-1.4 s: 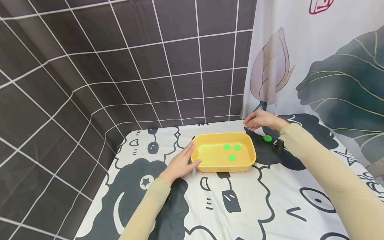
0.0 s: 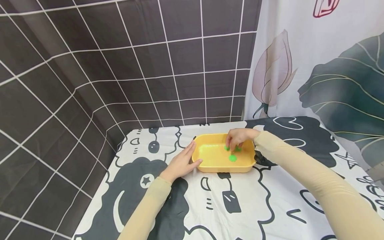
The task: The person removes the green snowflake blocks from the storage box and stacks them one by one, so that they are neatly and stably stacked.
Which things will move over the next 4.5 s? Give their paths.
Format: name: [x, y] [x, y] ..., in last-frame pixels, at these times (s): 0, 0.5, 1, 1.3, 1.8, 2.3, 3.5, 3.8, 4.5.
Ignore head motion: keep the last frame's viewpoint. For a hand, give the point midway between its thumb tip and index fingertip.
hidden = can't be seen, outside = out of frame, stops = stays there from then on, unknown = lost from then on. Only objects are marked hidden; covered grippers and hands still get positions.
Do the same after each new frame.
green snowflake block: [233, 158] [233, 159] [231, 158] [231, 158] [231, 158] [232, 158] [231, 144] [233, 139] [241, 130]
right hand: [232, 150] [233, 155] [236, 158] [235, 158] [236, 158] [236, 158] [236, 142] [238, 137] [246, 129]

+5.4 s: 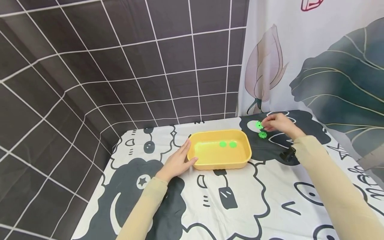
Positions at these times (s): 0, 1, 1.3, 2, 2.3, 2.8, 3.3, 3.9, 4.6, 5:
green snowflake block: [259, 125] [262, 133] stops
right hand: [266, 123] [270, 132] [269, 133] [269, 133] [268, 134] [269, 134] [269, 133] [270, 130] [252, 120] [231, 117]

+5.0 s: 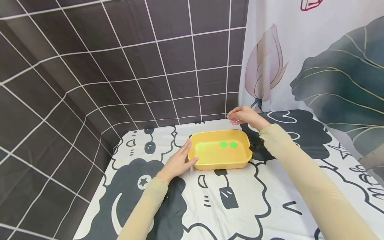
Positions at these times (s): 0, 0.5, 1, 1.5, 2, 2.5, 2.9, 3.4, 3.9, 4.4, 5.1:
green snowflake block: [223, 144] [223, 144] [223, 144] [223, 144] [222, 145] [220, 150] [220, 150] [220, 150] [220, 151] [218, 148] [223, 134]
right hand: [231, 117] [224, 127] [227, 137] [227, 143] [227, 143] [223, 148] [224, 150] [225, 150] [225, 151] [223, 148] [230, 133]

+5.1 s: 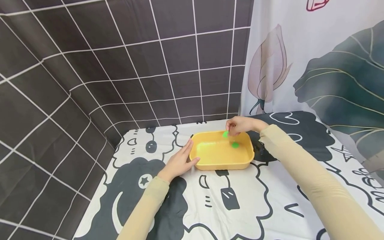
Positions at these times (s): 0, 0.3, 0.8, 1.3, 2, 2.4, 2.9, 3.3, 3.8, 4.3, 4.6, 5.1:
green snowflake block: [226, 135] [232, 126] [245, 118] [260, 120] [266, 132] [265, 133] stops
right hand: [233, 134] [238, 126] [250, 118] [265, 118] [271, 128] [271, 130] [271, 131] [272, 132] [271, 133] [272, 133] [270, 133] [266, 136]

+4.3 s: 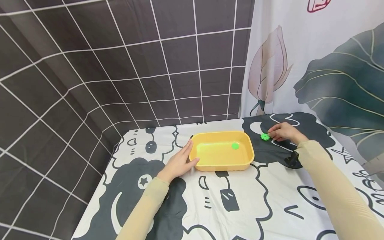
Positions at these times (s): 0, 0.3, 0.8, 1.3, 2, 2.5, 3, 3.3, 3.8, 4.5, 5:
right hand: [272, 134] [270, 134] [266, 137] [267, 137] [267, 138] [267, 137] [264, 127] [254, 122] [239, 128] [236, 141] [238, 144]

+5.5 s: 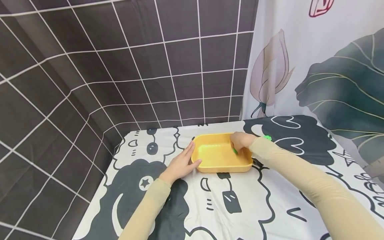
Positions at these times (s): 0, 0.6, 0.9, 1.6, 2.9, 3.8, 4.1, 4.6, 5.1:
green snowflake block: [235, 151] [236, 151] [237, 152] [229, 155] [229, 136] [264, 128] [268, 134] [267, 137] [267, 138]
right hand: [241, 151] [242, 152] [242, 153] [234, 156] [234, 136] [269, 126] [274, 132] [275, 134] [275, 135]

